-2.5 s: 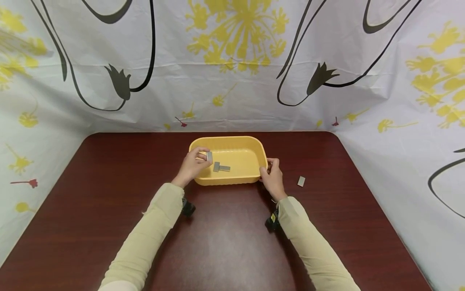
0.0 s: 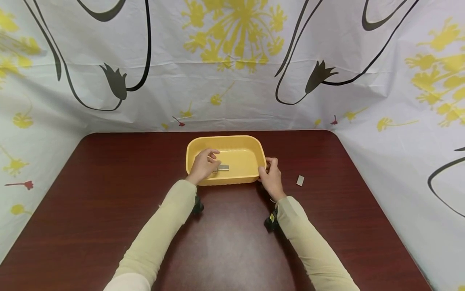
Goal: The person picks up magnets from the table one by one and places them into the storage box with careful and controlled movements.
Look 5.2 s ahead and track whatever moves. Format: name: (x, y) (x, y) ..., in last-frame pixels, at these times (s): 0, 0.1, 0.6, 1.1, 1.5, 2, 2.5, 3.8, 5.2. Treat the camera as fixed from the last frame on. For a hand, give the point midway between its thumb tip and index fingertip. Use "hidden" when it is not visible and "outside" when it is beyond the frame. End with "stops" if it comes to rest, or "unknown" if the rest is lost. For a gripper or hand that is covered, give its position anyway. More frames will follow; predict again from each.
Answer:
left hand: (224, 158) (224, 157) (223, 156) (209, 156) (201, 159) (198, 161) (198, 161) (194, 160) (194, 160)
right hand: (267, 163) (267, 163) (266, 163) (266, 163) (266, 163) (266, 163) (266, 163) (266, 163) (281, 190)

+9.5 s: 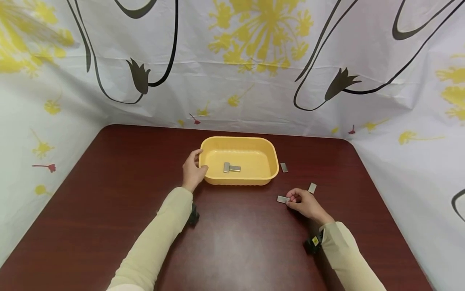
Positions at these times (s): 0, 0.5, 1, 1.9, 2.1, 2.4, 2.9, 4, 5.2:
gray rectangular magnet: (283, 199) (284, 200) (283, 199) (284, 191) (284, 188) (284, 186) (281, 178) (271, 163) (260, 154)
right hand: (292, 201) (292, 203) (289, 202) (290, 196) (290, 195) (289, 192) (285, 185) (275, 167) (264, 158)

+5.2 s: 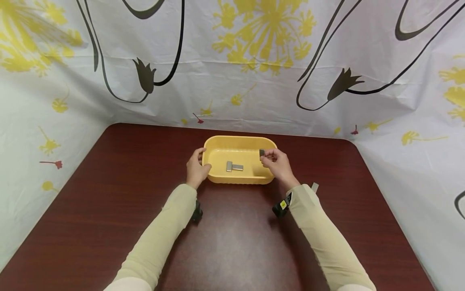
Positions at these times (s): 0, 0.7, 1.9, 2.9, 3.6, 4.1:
gray rectangular magnet: (262, 153) (257, 152) (251, 155) (246, 164) stops
right hand: (266, 157) (261, 155) (256, 159) (258, 158) (258, 155) (260, 152)

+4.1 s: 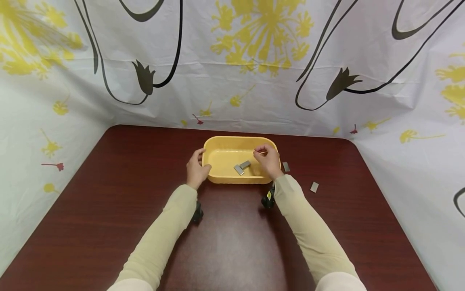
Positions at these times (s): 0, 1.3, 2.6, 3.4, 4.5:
right hand: (259, 152) (288, 159) (318, 179) (322, 185) (319, 186)

